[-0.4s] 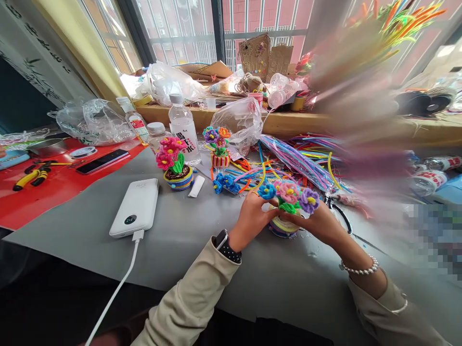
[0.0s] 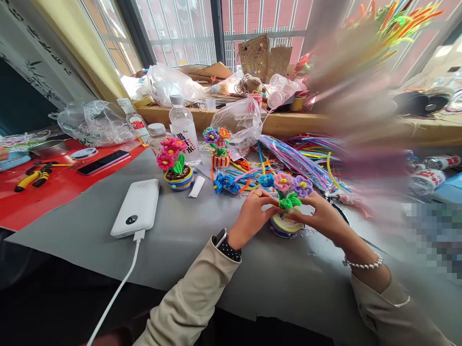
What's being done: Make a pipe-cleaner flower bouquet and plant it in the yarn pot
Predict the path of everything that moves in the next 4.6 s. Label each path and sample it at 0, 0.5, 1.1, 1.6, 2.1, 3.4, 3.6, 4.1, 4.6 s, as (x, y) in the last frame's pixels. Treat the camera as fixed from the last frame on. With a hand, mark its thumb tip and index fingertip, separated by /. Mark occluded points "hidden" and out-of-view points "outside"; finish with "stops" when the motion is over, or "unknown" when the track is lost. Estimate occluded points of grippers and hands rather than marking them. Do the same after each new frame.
pipe-cleaner flower bouquet in striped yarn pot: (288, 204) (288, 204) (289, 203) (286, 202) (290, 203) (295, 202) (296, 200) stops
left hand: (282, 207)/(282, 207) (282, 210)/(283, 206) (284, 212)/(283, 207) (285, 214)/(287, 207) (287, 222)/(286, 211) (292, 228)/(285, 209) stops
right hand: (287, 214)/(285, 204) (290, 209)/(280, 203) (286, 206)/(284, 196) (282, 209)/(286, 193) (291, 212)/(283, 197) (288, 205)/(289, 198) (291, 206)/(291, 199) (291, 206)/(300, 207) (291, 205)/(296, 202)

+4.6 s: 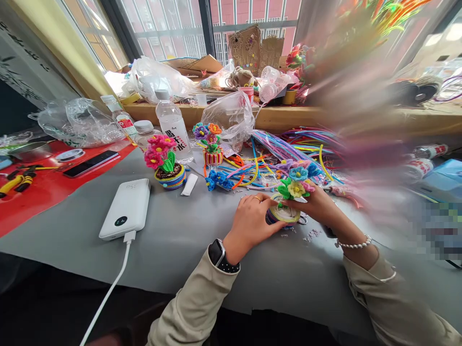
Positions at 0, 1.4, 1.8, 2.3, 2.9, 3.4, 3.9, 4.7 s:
left hand: (288, 223)/(277, 205) (286, 222)/(278, 211) (287, 222)/(278, 208) (281, 204)/(281, 198) (283, 203)/(282, 198) (278, 206)/(281, 203) unknown
right hand: (284, 200)/(289, 196) (281, 202)/(288, 200) (279, 202)/(281, 195) (289, 203)/(285, 198) (290, 204)/(290, 201) (291, 204)/(302, 212) (290, 205)/(293, 201) (286, 205)/(286, 200)

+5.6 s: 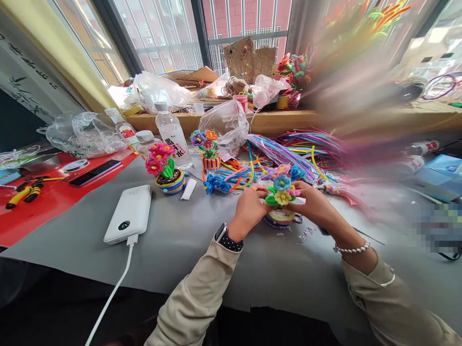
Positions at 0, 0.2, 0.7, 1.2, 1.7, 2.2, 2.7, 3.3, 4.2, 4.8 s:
pipe-cleaner flower bouquet in striped yarn pot: (282, 197) (282, 198) (281, 197) (281, 197) (281, 196) (283, 197) (283, 198) (282, 194) (284, 185) (285, 190)
left hand: (278, 203)/(275, 201) (276, 206)/(274, 203) (277, 206)/(273, 203) (278, 206)/(274, 203) (280, 205)/(276, 201) (279, 207)/(277, 202) (279, 208)/(276, 204) (293, 219)/(282, 191) (289, 213)/(274, 173) (289, 215)/(276, 178)
right hand: (283, 205)/(281, 201) (283, 206)/(284, 204) (284, 205)/(282, 201) (285, 206)/(282, 198) (282, 203)/(281, 199) (283, 201)/(281, 199) (284, 202)/(282, 201) (290, 202)/(289, 194) (277, 195)/(281, 186) unknown

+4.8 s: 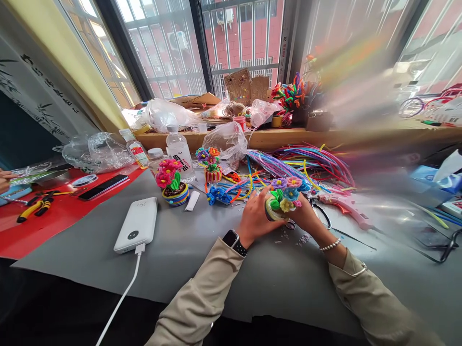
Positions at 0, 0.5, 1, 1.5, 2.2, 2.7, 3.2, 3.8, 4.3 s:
pipe-cleaner flower bouquet in striped yarn pot: (282, 200) (275, 197) (276, 198) (277, 200) (274, 199) (275, 199) (277, 199) (269, 204) (269, 205)
left hand: (287, 223)/(273, 189) (285, 224)/(271, 196) (286, 223)/(269, 190) (286, 222)/(271, 192) (279, 211)/(266, 187) (265, 200)/(262, 192) (280, 209)/(268, 189) (269, 211)/(270, 193) (274, 213)/(270, 197)

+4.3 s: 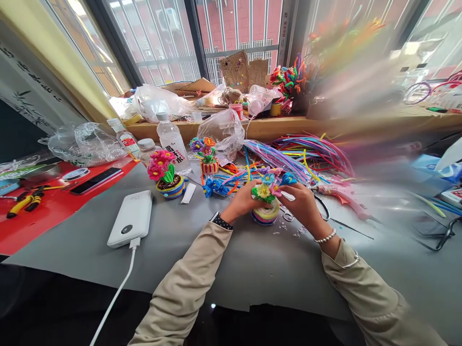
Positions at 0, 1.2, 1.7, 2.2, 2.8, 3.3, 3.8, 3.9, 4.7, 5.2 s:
pipe-cleaner flower bouquet in striped yarn pot: (266, 196) (268, 197) (270, 196) (270, 197) (270, 197) (271, 196) (280, 188) (282, 189) (290, 187) (288, 189)
left hand: (272, 205)/(268, 188) (269, 204)/(263, 184) (266, 202)/(261, 184) (265, 202)/(259, 188) (265, 203)/(257, 187) (269, 211)/(261, 183) (281, 211)/(267, 178) (283, 210)/(268, 177) (270, 197)/(274, 184) (269, 199)/(275, 188)
right hand: (276, 192)/(273, 192) (272, 199)/(275, 191) (272, 204)/(270, 201) (271, 204)/(272, 200) (272, 205)/(273, 203) (272, 203)/(270, 199) (274, 196)/(274, 183) (275, 196)/(277, 182) (280, 190)/(283, 171) (278, 191)/(281, 178)

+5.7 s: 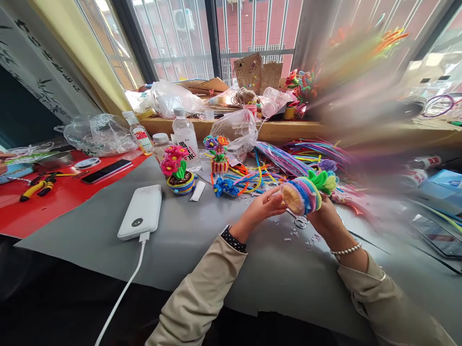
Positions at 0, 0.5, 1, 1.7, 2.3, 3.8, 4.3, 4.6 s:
left hand: (282, 193)/(286, 187) (286, 194)/(292, 185) (282, 191)/(284, 186) (297, 187)/(299, 182) (284, 180)/(284, 182) (296, 208)/(301, 203) (288, 209)/(291, 208) (255, 213)/(259, 214)
right hand: (304, 191)/(293, 183) (302, 191)/(290, 187) (302, 193)/(296, 185) (304, 187)/(297, 184) (306, 188)/(298, 185) (299, 194)/(292, 186) (300, 189)/(297, 184) (305, 188)/(303, 185)

